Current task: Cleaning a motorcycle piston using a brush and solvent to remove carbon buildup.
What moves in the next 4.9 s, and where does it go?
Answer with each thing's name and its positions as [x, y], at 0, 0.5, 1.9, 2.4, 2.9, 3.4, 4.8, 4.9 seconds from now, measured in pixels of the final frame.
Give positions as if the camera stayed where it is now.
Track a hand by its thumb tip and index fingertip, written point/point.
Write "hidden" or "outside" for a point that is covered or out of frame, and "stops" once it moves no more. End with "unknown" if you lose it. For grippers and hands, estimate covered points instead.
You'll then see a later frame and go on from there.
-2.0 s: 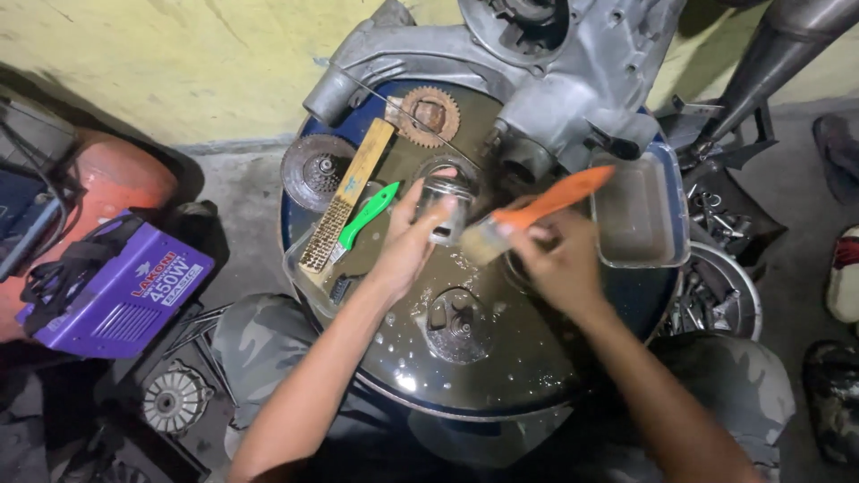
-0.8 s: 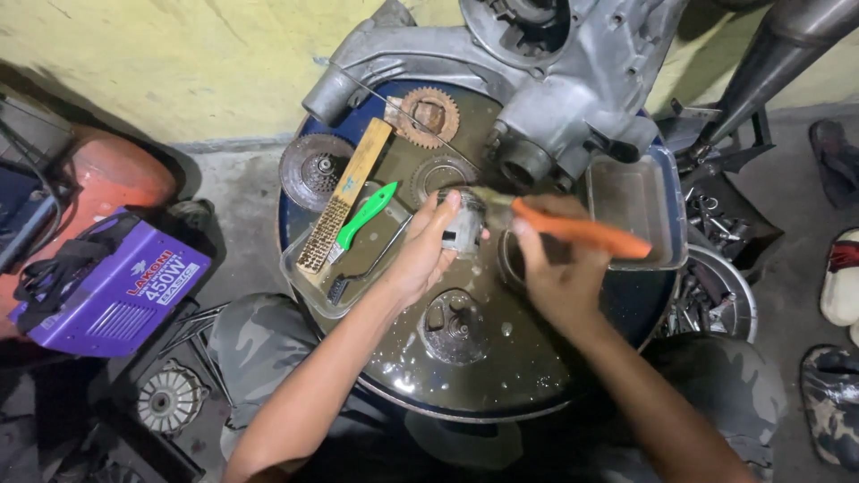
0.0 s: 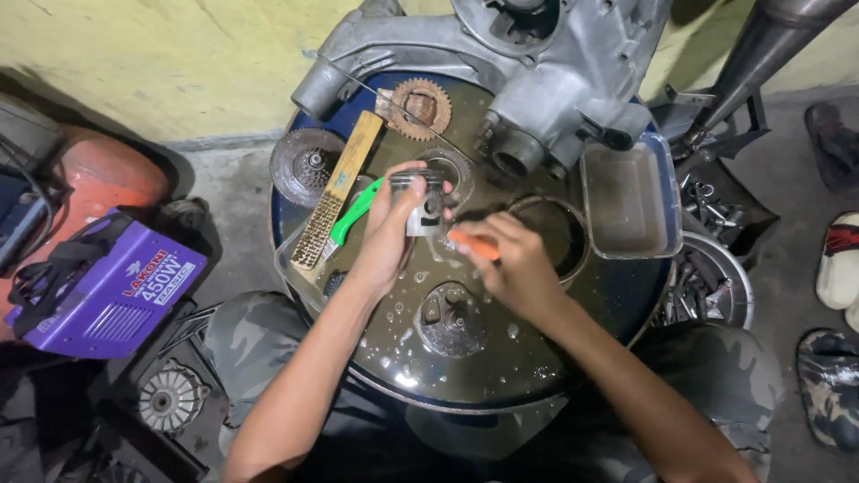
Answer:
silver metal piston: [420, 201] [434, 207] [437, 212] [431, 205] [447, 213] [457, 226] [452, 220] [454, 219]
orange-handled paintbrush: [470, 243] [552, 192] [553, 190] [479, 234] [535, 198] [562, 181] [549, 183] [551, 184]
left hand: [422, 178]/[427, 163] [432, 195]/[428, 172] [457, 236]/[442, 179] [427, 182]/[437, 168] [446, 198]/[459, 181] [426, 211]/[446, 204] [442, 191]/[455, 186] [445, 190]/[454, 182]
right hand: [462, 245]/[463, 242] [522, 200]/[524, 185] [518, 197]/[529, 181] [460, 249]/[468, 246] [503, 207]/[506, 187] [527, 190]/[537, 174] [516, 192]/[530, 179] [518, 187]/[530, 175]

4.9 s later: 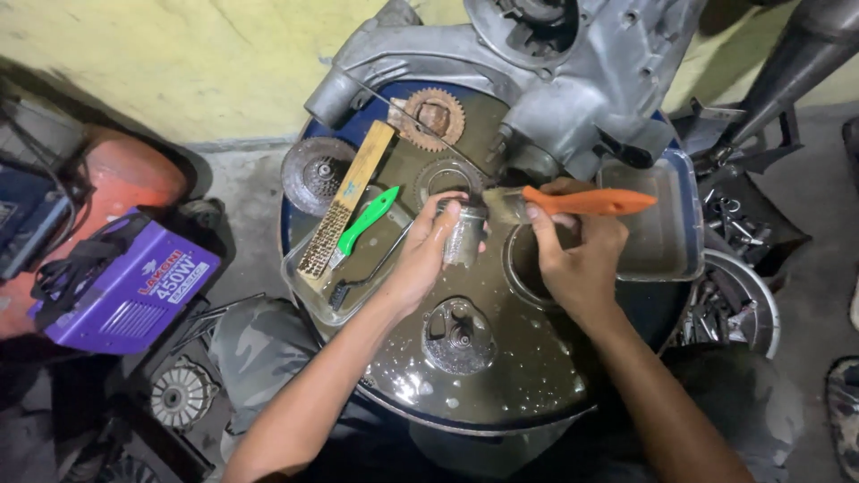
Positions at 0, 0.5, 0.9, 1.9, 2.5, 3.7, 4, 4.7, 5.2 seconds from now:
silver metal piston: [464, 233] [447, 221] [458, 223] [456, 237] [455, 215] [447, 228] [454, 226] [466, 245] [451, 230]
orange-handled paintbrush: [566, 203] [495, 235] [537, 210] [501, 243] [543, 207] [496, 243] [537, 221] [555, 210] [504, 240]
left hand: [456, 204]/[467, 195] [442, 193]/[456, 184] [442, 202]/[457, 190] [431, 199]/[468, 195] [438, 198]/[472, 190] [442, 203]/[456, 189] [441, 203]/[461, 191] [449, 213]/[480, 202] [441, 207]/[461, 202]
right hand: [532, 204]/[544, 192] [481, 255]/[496, 254] [521, 217]/[520, 195] [486, 249]/[491, 248] [528, 213]/[528, 193] [482, 261]/[480, 244] [520, 227]/[523, 207] [522, 215]/[531, 208] [487, 253]/[487, 238]

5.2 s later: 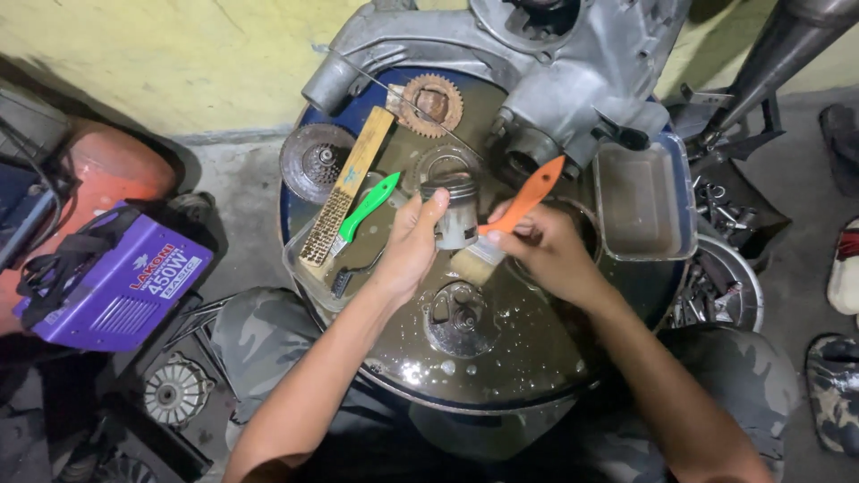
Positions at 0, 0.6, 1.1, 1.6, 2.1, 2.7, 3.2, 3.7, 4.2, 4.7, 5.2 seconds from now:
silver metal piston: [454, 213] [468, 230] [451, 213] [458, 236] [455, 229] [456, 213] [467, 229] [458, 225] [449, 212] [450, 207] [459, 228]
orange-handled paintbrush: [507, 221] [569, 184] [500, 220] [554, 197] [566, 195] [514, 221] [556, 193] [567, 188] [498, 227] [517, 224] [556, 190]
left hand: [444, 190]/[463, 185] [442, 213]/[459, 200] [460, 205]/[448, 181] [465, 203]/[473, 199] [476, 208]/[464, 196] [430, 185]/[469, 184] [448, 205]/[470, 210] [478, 216]/[479, 211] [486, 219]/[464, 179] [436, 190]/[455, 182] [449, 208]/[456, 195]
right hand: [491, 234]/[490, 220] [545, 188]/[557, 174] [481, 235]/[485, 221] [535, 203]/[545, 186] [529, 200]/[546, 185] [496, 232]/[496, 225] [528, 199]/[535, 182] [530, 195]/[543, 180] [478, 244]/[491, 241] [498, 242]/[493, 225] [531, 199]/[537, 183]

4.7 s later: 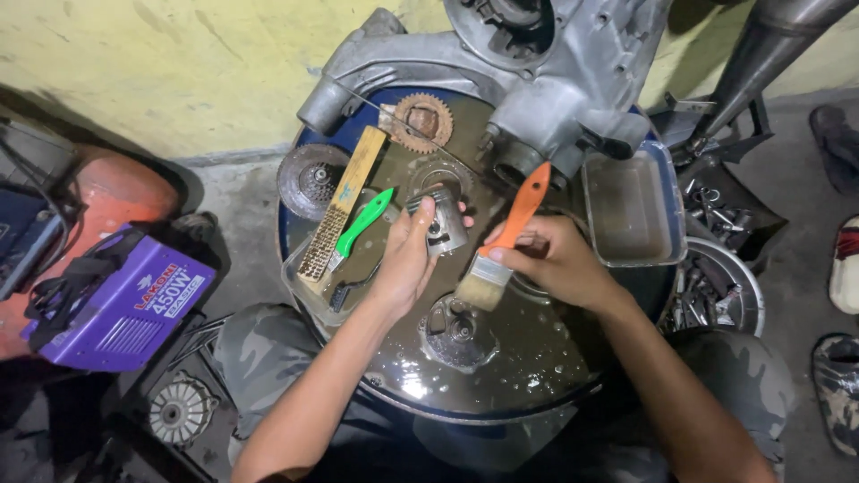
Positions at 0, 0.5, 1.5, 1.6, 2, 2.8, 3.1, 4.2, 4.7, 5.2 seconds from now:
silver metal piston: [442, 221] [452, 241] [435, 227] [440, 227] [453, 237] [450, 243] [443, 239] [454, 236] [475, 257] [476, 260]
orange-handled paintbrush: [506, 236] [544, 202] [513, 225] [526, 215] [538, 205] [543, 208] [546, 206] [561, 213] [551, 212] [566, 212]
left hand: [428, 206]/[446, 197] [441, 223]/[449, 210] [412, 192]/[439, 186] [420, 194]/[447, 189] [445, 210]/[473, 202] [467, 222]/[469, 206] [477, 233]/[461, 210] [487, 256]/[470, 206] [505, 281]/[487, 224] [513, 281]/[494, 226]
right hand: [488, 254]/[484, 238] [519, 212]/[525, 195] [498, 239]/[491, 223] [506, 227]/[504, 210] [512, 214]/[521, 198] [509, 216]/[520, 202] [512, 213]/[526, 199] [535, 232]/[534, 210] [520, 226]/[527, 207] [524, 222]/[535, 203]

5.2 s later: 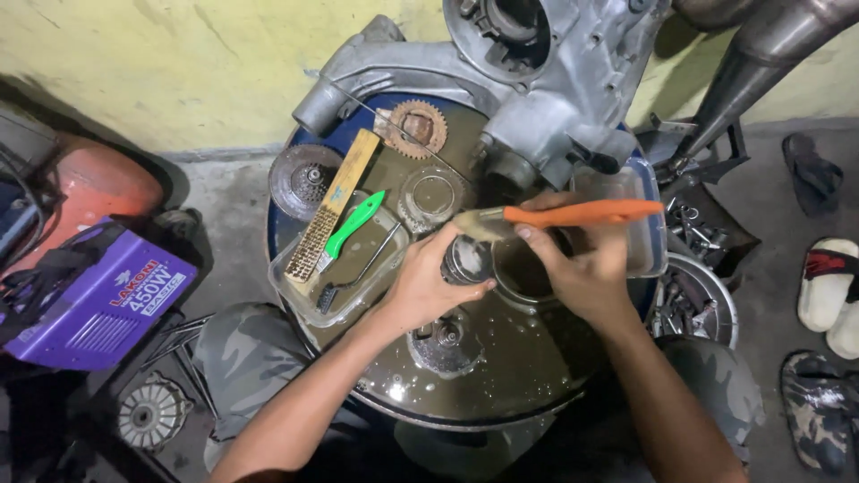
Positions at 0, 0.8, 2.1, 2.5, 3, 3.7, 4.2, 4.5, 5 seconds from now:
silver metal piston: [466, 260] [473, 254] [482, 247] [474, 259] [451, 232] [458, 237] [448, 245] [456, 260] [452, 263]
orange-handled paintbrush: [556, 216] [556, 161] [377, 213] [369, 219] stops
small black wire brush: [365, 270] [365, 270] [365, 270] [366, 232] [510, 234] [517, 209] [501, 223] [501, 225] [483, 223]
left hand: [502, 282]/[485, 227] [503, 275]/[484, 230] [519, 258]/[499, 239] [501, 260]/[478, 218] [477, 259]/[460, 197] [456, 227]/[460, 202] [437, 210]/[462, 213] [456, 225]/[462, 235] [446, 223]/[457, 231]
right hand: [515, 224]/[527, 206] [519, 166]/[528, 164] [373, 288]/[375, 276] [388, 228]/[389, 230] [509, 230]/[529, 245] [517, 216]/[523, 225] [491, 224]/[525, 256] [494, 215]/[516, 243] [475, 234]/[488, 252]

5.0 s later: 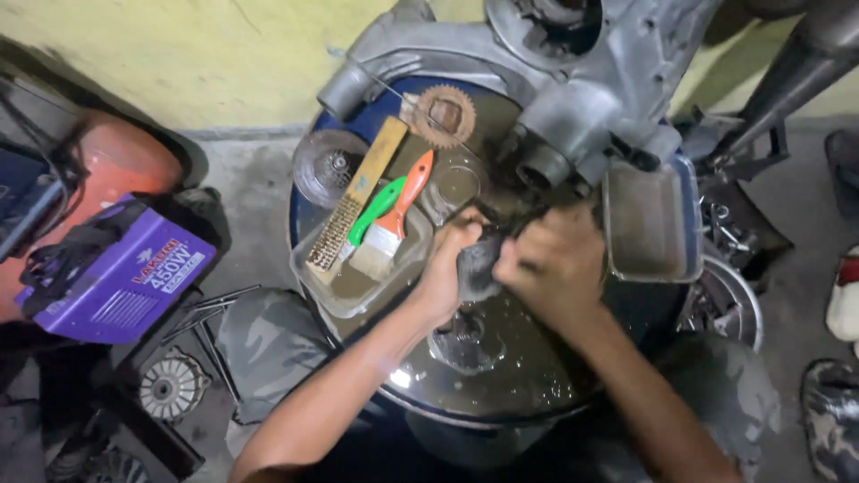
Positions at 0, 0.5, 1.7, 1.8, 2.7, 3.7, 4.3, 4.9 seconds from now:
silver metal piston: [478, 266] [483, 274] [481, 277] [482, 290] [477, 285] [480, 289] [472, 270] [483, 278]
small black wire brush: [519, 232] [522, 241] [513, 251] [536, 250] [527, 249] [515, 257] [543, 242] [556, 256]
left hand: [474, 224]/[484, 232] [487, 242]/[496, 243] [481, 247]/[484, 259] [483, 253]/[488, 265] [482, 254]/[492, 263] [475, 252]/[483, 264] [469, 231]/[477, 242] [489, 238]/[490, 234]
right hand: [505, 238]/[517, 258] [521, 250]/[533, 278] [508, 259]/[520, 287] [552, 242]/[560, 270] [522, 246]/[539, 276] [493, 265]/[517, 278] [552, 215]/[557, 265] [563, 221]/[556, 282]

